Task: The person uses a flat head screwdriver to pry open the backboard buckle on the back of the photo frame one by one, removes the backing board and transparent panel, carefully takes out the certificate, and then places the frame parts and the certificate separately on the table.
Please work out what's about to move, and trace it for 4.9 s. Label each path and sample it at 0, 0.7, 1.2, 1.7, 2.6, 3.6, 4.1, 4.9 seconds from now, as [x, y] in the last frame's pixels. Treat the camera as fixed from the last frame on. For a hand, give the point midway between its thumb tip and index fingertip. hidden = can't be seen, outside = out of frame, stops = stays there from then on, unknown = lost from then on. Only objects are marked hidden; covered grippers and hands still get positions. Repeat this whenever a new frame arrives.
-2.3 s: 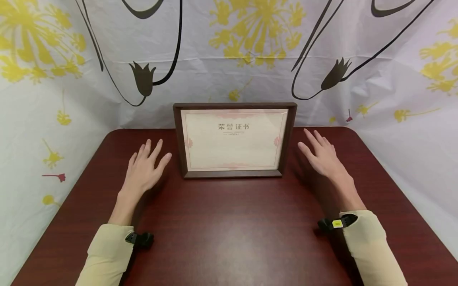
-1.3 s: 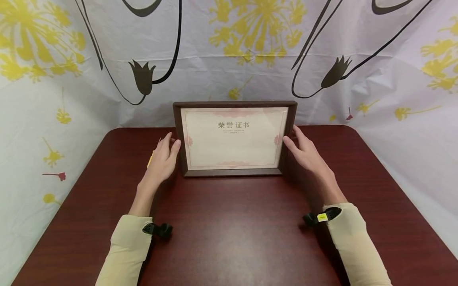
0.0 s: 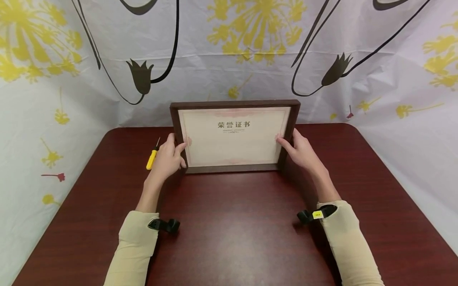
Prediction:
brown wooden photo frame: [234, 137] [237, 137] [238, 140] [240, 140] [240, 150] [239, 163] stops
left hand: [188, 139] [180, 131] [179, 133] [188, 143] [186, 157] [195, 159] [197, 161] [198, 162]
right hand: [284, 135] [291, 136] [294, 139] [297, 140] [299, 149] [287, 155] [287, 157] [288, 159]

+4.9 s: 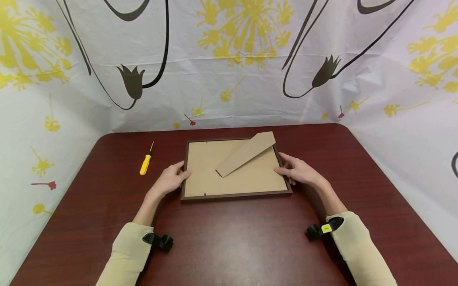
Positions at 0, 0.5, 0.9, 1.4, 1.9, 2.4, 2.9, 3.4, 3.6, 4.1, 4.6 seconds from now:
left hand: [192, 166] [191, 161] [190, 167] [186, 161] [186, 152] [186, 171] [191, 163] [193, 175] [194, 181] [201, 170] [205, 166]
right hand: [281, 160] [283, 164] [282, 157] [282, 158] [286, 162] [289, 155] [282, 164] [278, 161] [276, 156] [278, 159] [274, 167]

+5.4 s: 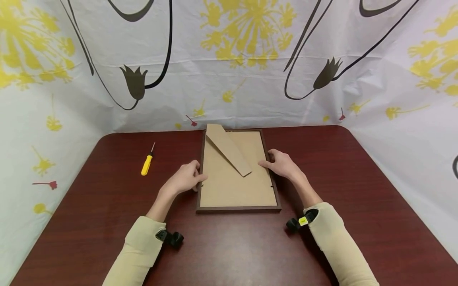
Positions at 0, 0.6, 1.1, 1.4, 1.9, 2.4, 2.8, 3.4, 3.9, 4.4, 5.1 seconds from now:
yellow-handled flat head screwdriver: [148, 160] [148, 160] [148, 160] [148, 160] [148, 160] [149, 160] [149, 160] [147, 155] [155, 151] [171, 152] [200, 160]
left hand: [208, 173] [207, 171] [197, 161] [180, 156] [159, 155] [148, 160] [150, 164] [148, 159] [156, 155] [174, 154] [202, 164]

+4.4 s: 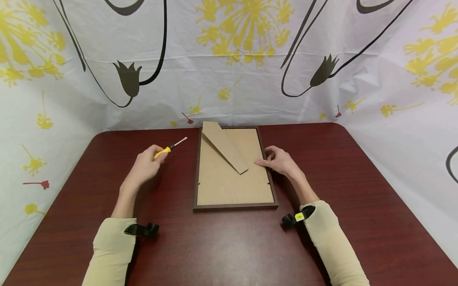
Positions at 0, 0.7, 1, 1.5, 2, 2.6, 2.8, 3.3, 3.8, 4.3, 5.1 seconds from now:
yellow-handled flat head screwdriver: [167, 150] [196, 159] [206, 162] [222, 172] [231, 177] [242, 180] [244, 180] [247, 179] [249, 178] [256, 174] [253, 176]
left hand: [170, 153] [199, 162] [210, 165] [226, 174] [235, 178] [246, 181] [249, 182] [251, 180] [252, 178] [259, 173] [253, 176]

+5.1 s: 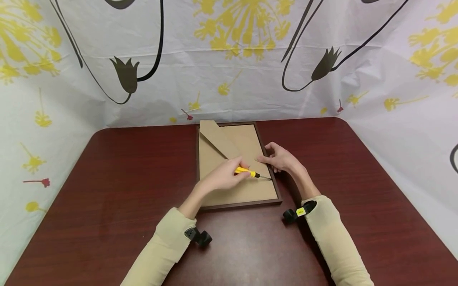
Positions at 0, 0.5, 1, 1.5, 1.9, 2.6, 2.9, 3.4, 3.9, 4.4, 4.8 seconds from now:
yellow-handled flat head screwdriver: [253, 173] [252, 171] [261, 167] [272, 164] [258, 167] [269, 163] [277, 162] [282, 161] [270, 163] [260, 166] [248, 168]
left hand: [253, 172] [255, 170] [266, 167] [278, 166] [265, 167] [275, 164] [285, 164] [287, 165] [277, 163] [266, 165] [253, 167]

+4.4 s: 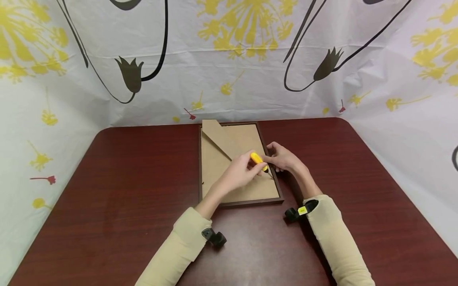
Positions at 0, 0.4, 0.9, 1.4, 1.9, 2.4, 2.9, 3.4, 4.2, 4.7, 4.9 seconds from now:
brown wooden photo frame: [234, 161] [234, 161] [234, 161] [234, 161] [234, 161] [234, 162] [233, 164] [234, 165] [233, 167] [234, 171] [233, 171]
yellow-handled flat head screwdriver: [262, 165] [250, 167] [236, 162] [220, 157] [214, 154] [214, 155] [221, 168] [217, 163] [211, 162] [219, 175] [218, 170]
left hand: [267, 165] [255, 166] [238, 163] [221, 157] [215, 155] [216, 161] [223, 174] [219, 168] [212, 170] [218, 182] [217, 178]
right hand: [268, 153] [266, 153] [266, 153] [267, 151] [271, 155] [272, 157] [270, 152] [274, 157] [280, 159] [277, 152] [280, 153]

